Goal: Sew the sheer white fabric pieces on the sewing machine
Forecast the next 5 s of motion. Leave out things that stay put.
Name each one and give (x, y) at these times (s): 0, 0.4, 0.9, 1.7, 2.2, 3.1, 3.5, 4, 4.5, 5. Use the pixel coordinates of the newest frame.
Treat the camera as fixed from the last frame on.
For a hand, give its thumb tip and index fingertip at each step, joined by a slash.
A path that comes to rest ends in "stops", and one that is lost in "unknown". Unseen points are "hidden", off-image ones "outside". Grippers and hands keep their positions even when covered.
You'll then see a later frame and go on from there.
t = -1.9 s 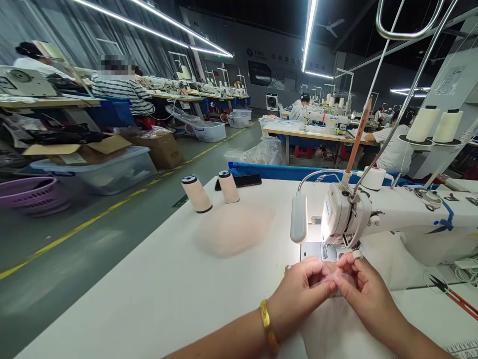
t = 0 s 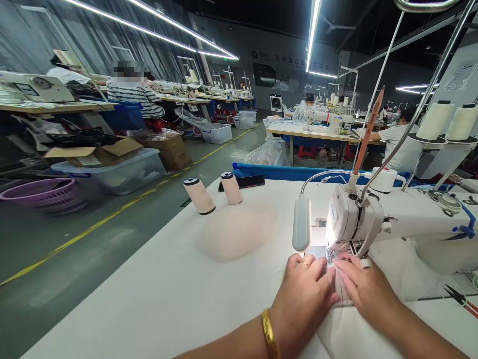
sheer white fabric piece: (340, 309) (334, 308) (338, 289) (336, 304) (333, 298) (334, 284) (336, 287) (333, 283) (333, 280) (333, 273)
left hand: (334, 296)/(332, 285) (323, 347)/(328, 306) (321, 277)/(329, 276) (334, 306)/(335, 316) (326, 284)/(333, 292) (322, 277)/(330, 286) (327, 290)/(329, 303) (323, 280)/(327, 290) (321, 277)/(327, 285) (322, 266)/(324, 277)
right hand: (349, 272)/(332, 266) (341, 334)/(335, 306) (350, 267)/(344, 282) (343, 320)/(348, 319) (340, 297)/(340, 299) (345, 282)/(342, 291) (341, 311)/(344, 305) (342, 295)/(333, 288) (342, 289)/(334, 285) (341, 279)/(333, 273)

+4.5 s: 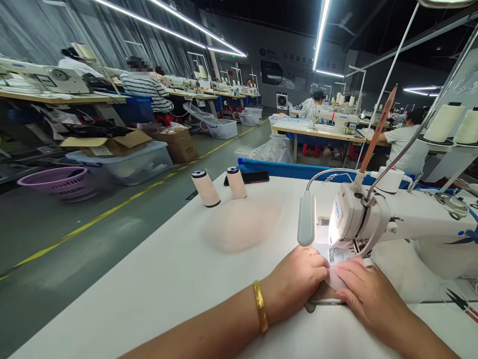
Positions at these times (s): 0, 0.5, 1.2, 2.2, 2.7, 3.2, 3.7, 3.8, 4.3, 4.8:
sheer white fabric piece: (334, 277) (333, 270) (329, 273) (336, 276) (335, 278) (335, 275) (334, 265) (334, 265) (333, 275) (332, 266)
left hand: (322, 274)/(328, 283) (323, 263)/(324, 274) (330, 307)/(317, 297) (329, 291)/(326, 293) (329, 308)/(329, 311) (322, 280)/(324, 292) (326, 268)/(328, 278) (327, 271)/(328, 281) (327, 292)/(332, 302) (324, 275)/(328, 284)
right hand: (342, 287)/(335, 282) (342, 277)/(334, 271) (343, 287)/(329, 273) (357, 280)/(338, 275) (355, 293)/(342, 298) (356, 285)/(337, 271) (344, 271)/(333, 272) (342, 274)/(335, 282) (350, 288)/(334, 290) (346, 275)/(332, 272)

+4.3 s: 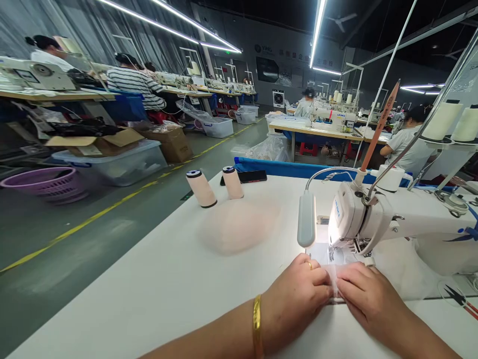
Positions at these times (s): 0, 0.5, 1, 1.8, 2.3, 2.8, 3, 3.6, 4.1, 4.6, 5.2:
sheer white fabric piece: (333, 274) (332, 265) (330, 257) (313, 292) (322, 309) (333, 311) (336, 316) (335, 321) (336, 320) (337, 320) (339, 332)
left hand: (328, 291)/(333, 301) (324, 274)/(328, 283) (325, 261)/(327, 268) (301, 279)/(299, 273) (308, 286)/(305, 286) (318, 274)/(321, 289) (322, 275)/(337, 272) (329, 274)/(341, 278) (327, 274)/(337, 282) (324, 283)/(346, 270) (329, 294)/(338, 302)
right hand: (350, 287)/(334, 289) (346, 274)/(332, 271) (345, 271)/(333, 253) (327, 330)/(312, 325) (332, 342)/(340, 358) (342, 289)/(341, 287) (346, 284)/(347, 294) (346, 285)/(348, 296) (347, 287)/(346, 289) (348, 284)/(346, 294) (353, 304)/(351, 318)

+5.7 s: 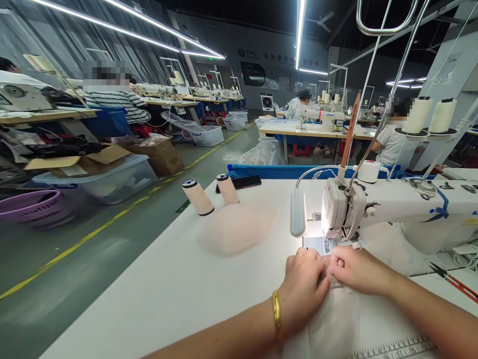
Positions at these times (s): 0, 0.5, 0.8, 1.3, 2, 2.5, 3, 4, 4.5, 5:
sheer white fabric piece: (336, 315) (336, 300) (334, 295) (336, 289) (332, 279) (332, 278) (331, 272) (326, 263) (326, 260) (324, 255)
left hand: (323, 276)/(321, 285) (327, 271)/(321, 287) (328, 273)/(325, 280) (327, 273)/(329, 267) (314, 270)/(332, 261) (324, 266)/(327, 275) (323, 269)/(329, 277) (322, 259)/(326, 265) (321, 252)/(323, 261) (324, 266)/(312, 257)
right hand: (338, 271)/(343, 274) (342, 262)/(342, 270) (338, 265)/(328, 271) (341, 258)/(328, 253) (342, 272)/(338, 280) (339, 273)/(343, 286) (336, 291)/(345, 292) (338, 272)/(330, 270) (338, 267)/(330, 259) (340, 270)/(329, 257)

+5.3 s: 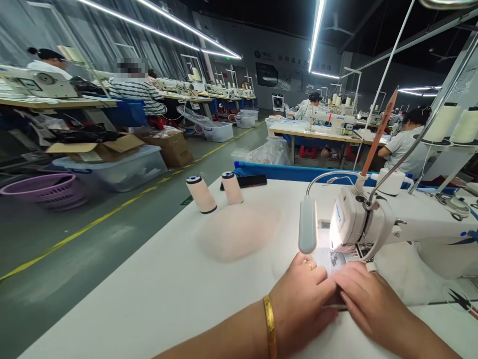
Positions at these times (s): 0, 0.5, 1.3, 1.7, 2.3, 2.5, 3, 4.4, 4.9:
sheer white fabric piece: (326, 265) (332, 275) (332, 270) (331, 259) (321, 270) (291, 306) (251, 241) (252, 230) (248, 231)
left hand: (331, 313)/(327, 302) (333, 301)/(336, 305) (329, 286)/(332, 295) (325, 268)/(326, 279) (308, 286)/(312, 292) (267, 311)/(271, 305) (213, 227)/(214, 227) unknown
right hand: (350, 291)/(334, 288) (357, 293)/(338, 291) (354, 283)/(335, 280) (353, 279)/(335, 268) (338, 304)/(324, 276) (300, 303)/(303, 303) (249, 264)/(259, 249) (268, 219)/(271, 205) (393, 319)/(382, 298)

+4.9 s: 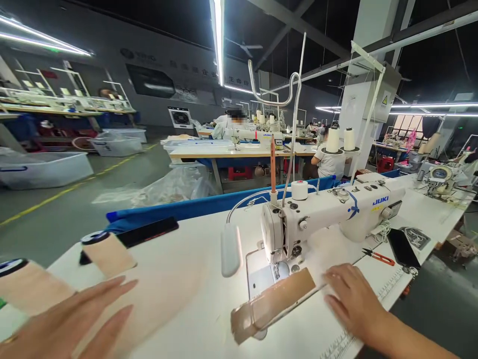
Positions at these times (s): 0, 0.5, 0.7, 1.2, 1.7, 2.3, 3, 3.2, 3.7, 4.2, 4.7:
sheer white fabric piece: (155, 304) (138, 309) stops
sheer white fabric piece: (332, 254) (331, 279) (305, 330) (281, 327) (300, 330) (284, 344) (291, 331) stops
right hand: (331, 295)/(320, 284) (328, 305)/(322, 310) (319, 328)/(308, 327) (290, 297)/(299, 309) (293, 292)/(297, 311) (291, 310)/(295, 318) (299, 313)/(296, 304) (277, 301)/(282, 304) (282, 295)/(288, 303) (284, 293)/(285, 301) (286, 292)/(287, 303)

